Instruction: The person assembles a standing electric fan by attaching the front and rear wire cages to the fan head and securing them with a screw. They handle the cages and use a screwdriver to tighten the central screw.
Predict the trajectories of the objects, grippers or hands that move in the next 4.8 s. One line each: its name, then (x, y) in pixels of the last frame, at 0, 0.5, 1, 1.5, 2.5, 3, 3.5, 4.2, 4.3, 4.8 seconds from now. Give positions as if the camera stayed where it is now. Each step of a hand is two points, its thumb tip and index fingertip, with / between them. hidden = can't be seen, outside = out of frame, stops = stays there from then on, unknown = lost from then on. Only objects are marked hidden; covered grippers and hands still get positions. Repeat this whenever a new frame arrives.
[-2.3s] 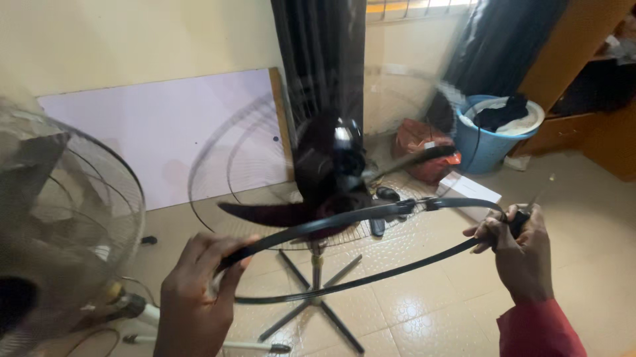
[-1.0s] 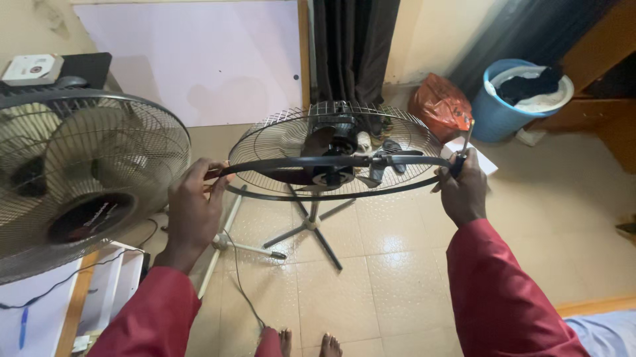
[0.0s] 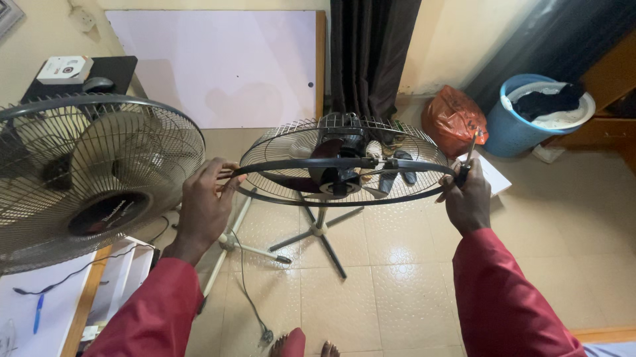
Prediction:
black plastic fan rim ring: (343, 163) (344, 158) (344, 155) (345, 147) (345, 154) (345, 148) (345, 150) (350, 130) (350, 125) (346, 130)
black-handled screwdriver: (466, 165) (469, 165) (467, 167) (472, 163) (465, 171) (465, 172) (467, 171) (475, 150) (474, 149) (463, 155)
left hand: (243, 176)/(237, 169) (245, 174)/(237, 166) (247, 173)/(239, 166) (246, 171)/(237, 166) (248, 176)/(239, 172) (248, 173)/(240, 169) (245, 166)/(239, 162) (253, 157)/(249, 150) (255, 157)/(250, 148) (250, 161)/(247, 146)
right hand: (448, 175)/(456, 173) (451, 176)/(458, 173) (448, 177)/(457, 175) (455, 174)/(459, 169) (451, 182)/(456, 180) (452, 182)/(455, 180) (451, 181)/(456, 181) (454, 163)/(464, 161) (454, 162)/(465, 159) (442, 174)/(455, 165)

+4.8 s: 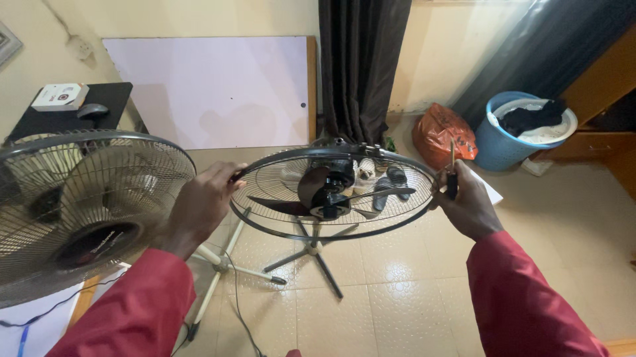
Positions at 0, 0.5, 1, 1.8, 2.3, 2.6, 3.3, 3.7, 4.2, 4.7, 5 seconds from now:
black plastic fan rim ring: (338, 151) (334, 153) (338, 152) (369, 160) (375, 161) (374, 162) (371, 161) (368, 161) stops
black-handled screwdriver: (452, 174) (444, 177) (446, 177) (442, 178) (438, 177) (432, 175) (419, 171) (402, 171) (397, 167) stops
left hand: (244, 183)/(242, 169) (237, 191)/(230, 178) (304, 168)/(303, 146) (341, 170)/(342, 149) (364, 177)/(359, 152) (365, 173)/(361, 155) (359, 169)/(353, 154) stops
right hand: (434, 192)/(445, 183) (433, 190)/(441, 184) (436, 188)/(443, 183) (434, 186)/(437, 179) (433, 187)/(435, 179) (430, 188)/(433, 180) (410, 167)/(401, 161) (398, 175)/(393, 164) (397, 177)/(389, 161) (392, 177)/(393, 164) (394, 179)/(393, 167)

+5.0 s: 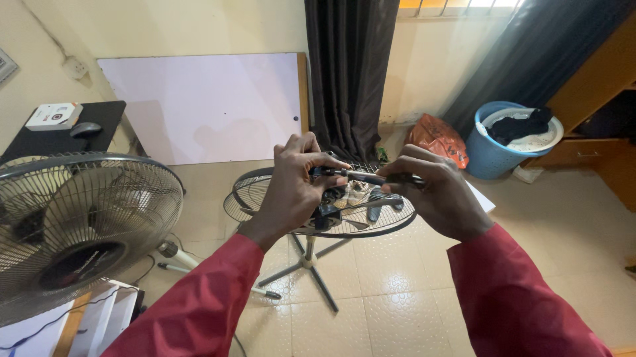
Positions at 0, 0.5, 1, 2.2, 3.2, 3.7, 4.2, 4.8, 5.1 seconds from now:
black plastic fan rim ring: (356, 176) (356, 175) (357, 174) (356, 174) (329, 171) (331, 172) (333, 180) (338, 176) (338, 181)
black-handled screwdriver: (386, 178) (387, 179) (389, 177) (385, 176) (425, 200) (440, 200) (442, 201) (445, 210) (439, 225)
left hand: (349, 183)/(344, 167) (348, 184)/(346, 169) (349, 182)/(346, 168) (347, 179)/(343, 167) (278, 193)/(262, 161) (247, 203)/(243, 189) (243, 211)/(239, 203) (253, 224)/(245, 218) (262, 234)/(258, 226)
right hand: (382, 189)/(382, 177) (385, 189)/(385, 176) (386, 187)/(391, 175) (386, 175)/(388, 175) (412, 206)/(422, 195) (425, 205)/(432, 201) (430, 205)/(438, 202) (431, 212)/(437, 209) (419, 221)/(426, 216)

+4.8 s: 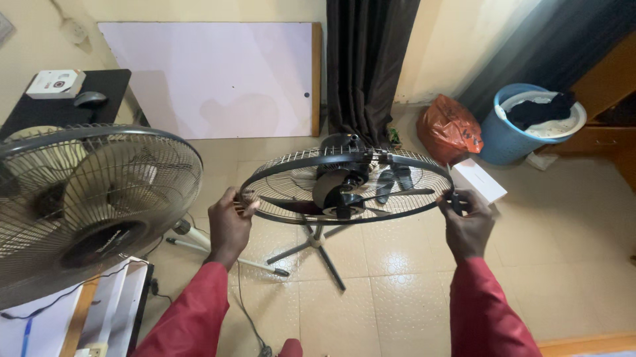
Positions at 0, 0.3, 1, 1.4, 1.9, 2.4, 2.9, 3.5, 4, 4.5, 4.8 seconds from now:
black plastic fan rim ring: (346, 158) (344, 162) (345, 169) (345, 171) (340, 176) (338, 171) (373, 164) (369, 162) (366, 163) stops
black-handled screwdriver: (454, 196) (445, 211) (439, 218) (438, 221) (434, 223) (497, 223) (444, 167) (414, 161) (409, 160) (402, 165) (405, 164)
left hand: (257, 203)/(248, 197) (265, 213)/(261, 206) (275, 213)/(272, 209) (273, 211)/(272, 207) (272, 215)/(267, 207) (237, 225)/(202, 184) (367, 172)/(365, 119) (356, 160)/(356, 126) (350, 158)/(353, 123) stops
right hand: (439, 197)/(446, 195) (426, 206)/(433, 201) (420, 211)/(426, 209) (419, 214)/(425, 213) (415, 218)/(427, 212) (487, 228)/(491, 220) (438, 176)/(439, 155) (410, 172)/(410, 153) (404, 168)/(401, 153) (399, 169)/(404, 157) (399, 175)/(400, 163)

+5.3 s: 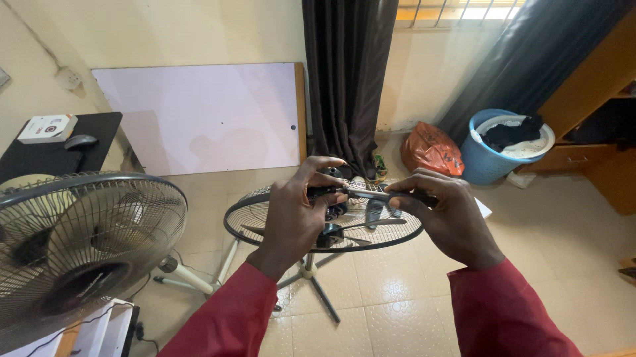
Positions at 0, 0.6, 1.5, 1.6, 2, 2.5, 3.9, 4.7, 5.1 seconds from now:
left hand: (340, 195)/(341, 162) (340, 194)/(343, 165) (341, 192)/(347, 165) (339, 192)/(347, 166) (340, 193)/(345, 167) (344, 193)/(346, 160) (351, 188)/(345, 161) stops

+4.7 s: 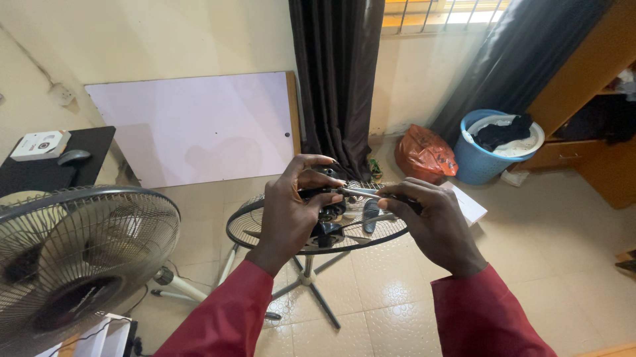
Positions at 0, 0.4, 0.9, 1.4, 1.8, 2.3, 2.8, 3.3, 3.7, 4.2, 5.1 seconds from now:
black-handled screwdriver: (386, 196) (383, 200) (385, 198) (379, 194) (382, 192) (374, 191) (369, 191) stops
left hand: (339, 195)/(332, 162) (336, 195)/(330, 163) (336, 195)/(329, 164) (335, 194)/(329, 168) (336, 194)/(313, 176) (331, 190)/(319, 175) (322, 191)/(313, 184) (339, 194)/(316, 176) (328, 187)/(322, 178) (325, 185)/(320, 176) (326, 188)/(323, 180)
right hand: (381, 202)/(379, 193) (381, 197)/(385, 197) (381, 209)/(379, 194) (368, 205)/(368, 185) (375, 201)/(374, 185) (366, 199)/(366, 189) (362, 200)/(363, 187) (359, 200)/(359, 186) (363, 202)/(367, 185) (365, 206)/(371, 193) (367, 205)/(366, 194)

